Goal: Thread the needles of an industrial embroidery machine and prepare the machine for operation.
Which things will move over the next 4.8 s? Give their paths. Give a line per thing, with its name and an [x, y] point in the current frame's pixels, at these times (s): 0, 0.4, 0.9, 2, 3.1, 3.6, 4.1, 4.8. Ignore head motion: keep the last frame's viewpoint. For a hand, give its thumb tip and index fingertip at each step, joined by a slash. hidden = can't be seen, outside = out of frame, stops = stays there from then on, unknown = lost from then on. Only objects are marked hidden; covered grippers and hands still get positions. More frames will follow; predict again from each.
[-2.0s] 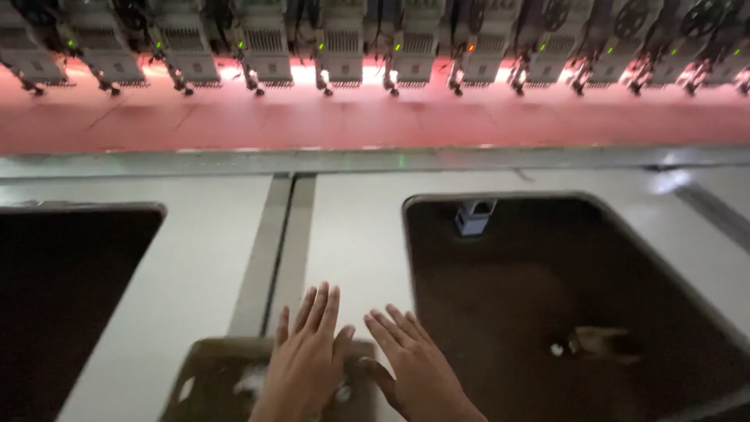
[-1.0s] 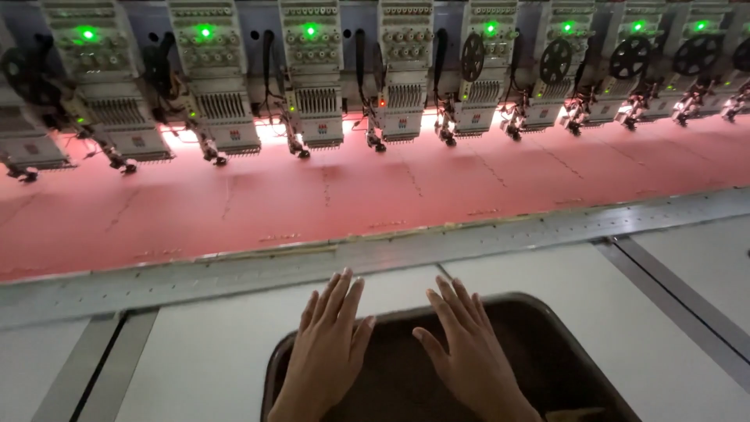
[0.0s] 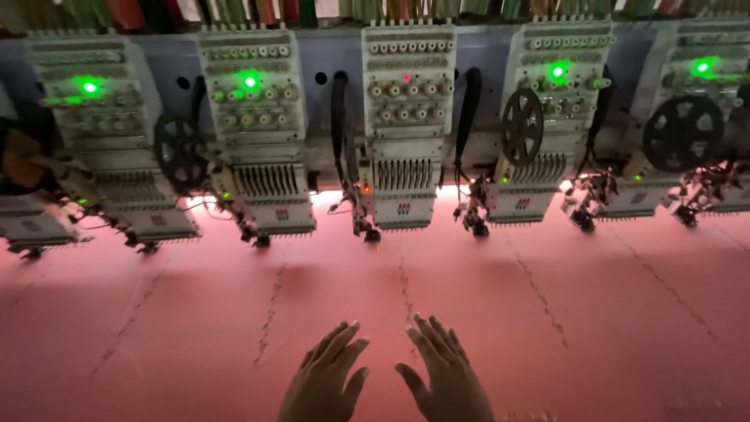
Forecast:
thin embroidery thread: hidden hidden hidden [408, 194] [394, 206] [396, 198] [396, 195] [401, 190]
left hand: [366, 368]/[367, 339] [378, 256]/[380, 247] [396, 190]/[397, 180] [406, 173]/[403, 159] [385, 205]/[393, 197] [383, 213]/[396, 204] [385, 208]/[395, 199] [389, 205]/[399, 197]
right hand: [398, 361]/[408, 326] [394, 259]/[400, 239] [407, 201]/[402, 195] [407, 207]/[408, 212] [403, 213]/[395, 214] [404, 194]/[402, 195] [404, 194]/[404, 195] [406, 187]/[402, 185]

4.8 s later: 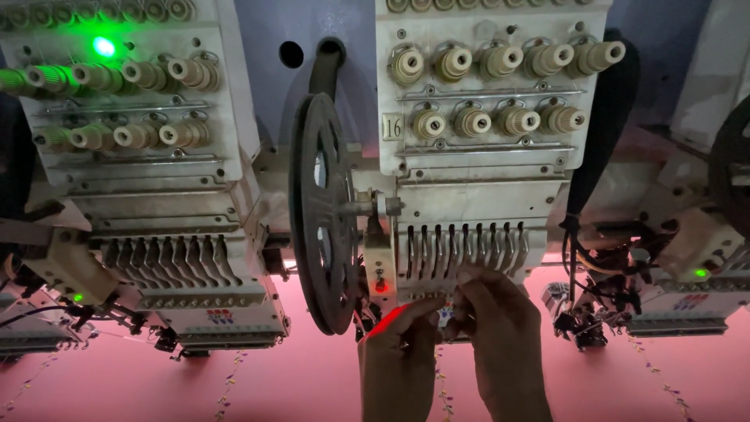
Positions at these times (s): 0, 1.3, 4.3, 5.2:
thin embroidery thread: [451, 290] [449, 327] [439, 226] [434, 232]
left hand: [426, 324]/[446, 304] [414, 382]/[434, 379] [418, 308]/[440, 302] [405, 305]/[437, 296]
right hand: [464, 283]/[453, 276] [468, 288]/[462, 278] [443, 137]/[443, 117] [450, 169]/[435, 155]

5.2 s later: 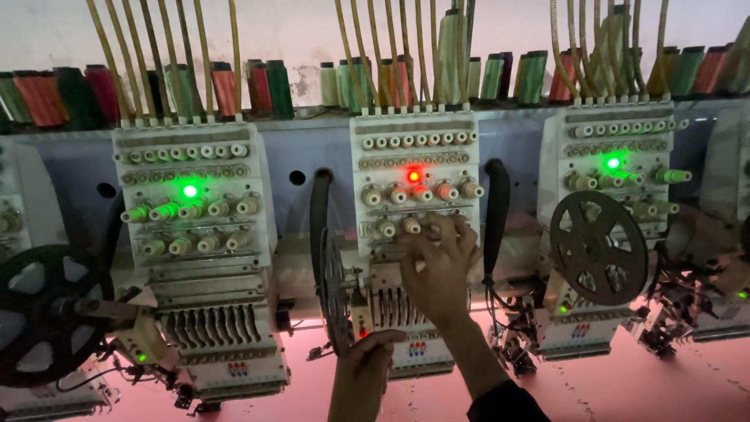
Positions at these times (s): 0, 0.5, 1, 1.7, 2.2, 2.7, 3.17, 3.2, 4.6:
thin embroidery thread: [403, 293] [404, 298] [410, 296] [405, 303] [408, 310] [399, 379] [401, 367] [405, 373] [417, 353]
left hand: [387, 345]/[408, 338] [390, 349]/[411, 341] [391, 352]/[415, 346] [389, 356]/[413, 348] [391, 360]/[414, 355] [371, 408]/[399, 408] [398, 362]/[403, 375] [404, 361]/[410, 384] outside
right hand: [410, 252]/[400, 244] [402, 245]/[400, 238] [408, 227]/[414, 228] [405, 241]/[404, 229] [412, 240]/[414, 223] [419, 355]/[400, 348] [411, 377]/[410, 387] [406, 384]/[412, 401] [420, 348]/[419, 348]

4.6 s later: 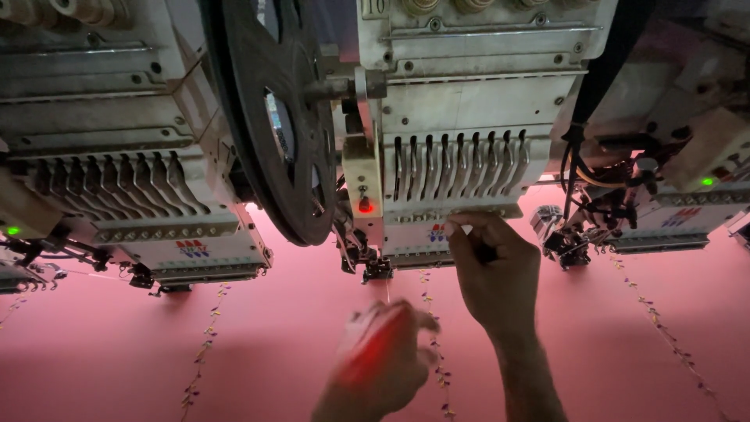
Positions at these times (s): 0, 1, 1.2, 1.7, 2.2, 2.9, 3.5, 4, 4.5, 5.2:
thin embroidery thread: [445, 234] [443, 229] [442, 229] [437, 231] [425, 288] [435, 267] [432, 267] [420, 294] [425, 289] [427, 288]
left hand: [434, 352]/[438, 330] [432, 229]/[436, 251] [431, 231]/[432, 251] [430, 230]/[427, 251] [425, 295]/[418, 298] [424, 270]/[422, 276] [422, 266]/[428, 273] [416, 298]/[414, 311] [408, 286]/[409, 288] [422, 284]/[421, 277]
right hand: [450, 227]/[448, 228] [458, 229]/[451, 221] [457, 228]/[450, 221] [448, 231]/[441, 222] [435, 294]/[427, 284] [446, 256]/[445, 252] [441, 258]/[437, 260] [433, 297]/[410, 286] [447, 283]/[437, 286] [432, 282]/[433, 283]

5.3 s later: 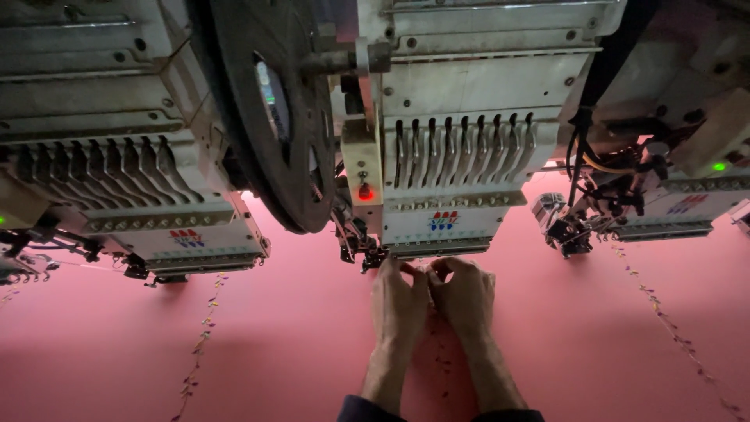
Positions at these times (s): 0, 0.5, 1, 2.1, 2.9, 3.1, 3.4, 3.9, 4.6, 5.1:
thin embroidery thread: [425, 273] [423, 272] [425, 269] [425, 267] [415, 275] [429, 285] [434, 300] [430, 313] [415, 310] [428, 293]
left hand: [419, 267]/[414, 273] [415, 273]/[409, 265] [410, 275]/[407, 258] [415, 268]/[413, 259] [405, 280]/[370, 296] [414, 273]/[423, 275] [415, 286]/[430, 270] [404, 324]/[434, 322] [401, 293]/[419, 280] [416, 305]/[440, 308]
right hand: [430, 269]/[428, 272] [424, 270]/[428, 266] [431, 267]/[428, 267] [424, 270]/[425, 264] [421, 274]/[423, 282] [440, 279]/[445, 295] [448, 341]/[456, 356] [447, 280]/[420, 291] [422, 348]/[406, 347] [434, 259]/[419, 250]

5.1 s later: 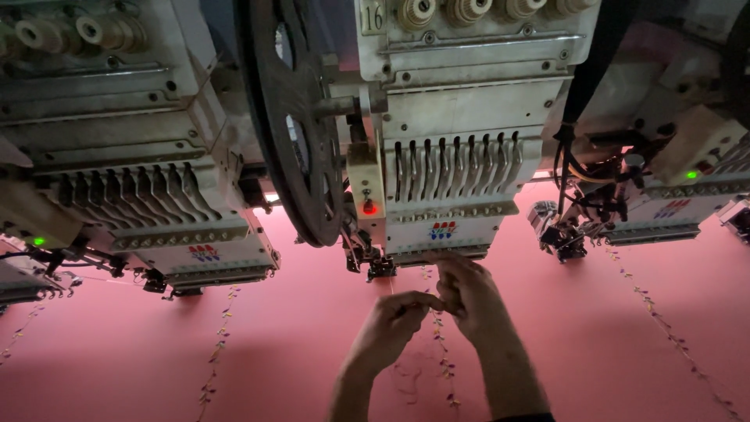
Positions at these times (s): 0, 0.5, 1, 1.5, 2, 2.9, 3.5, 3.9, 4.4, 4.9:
left hand: [421, 310]/[443, 313] [415, 362]/[416, 354] [449, 376]/[432, 324] outside unknown
right hand: [436, 266]/[422, 259] [427, 290]/[417, 272] [446, 287]/[438, 285] outside outside unknown

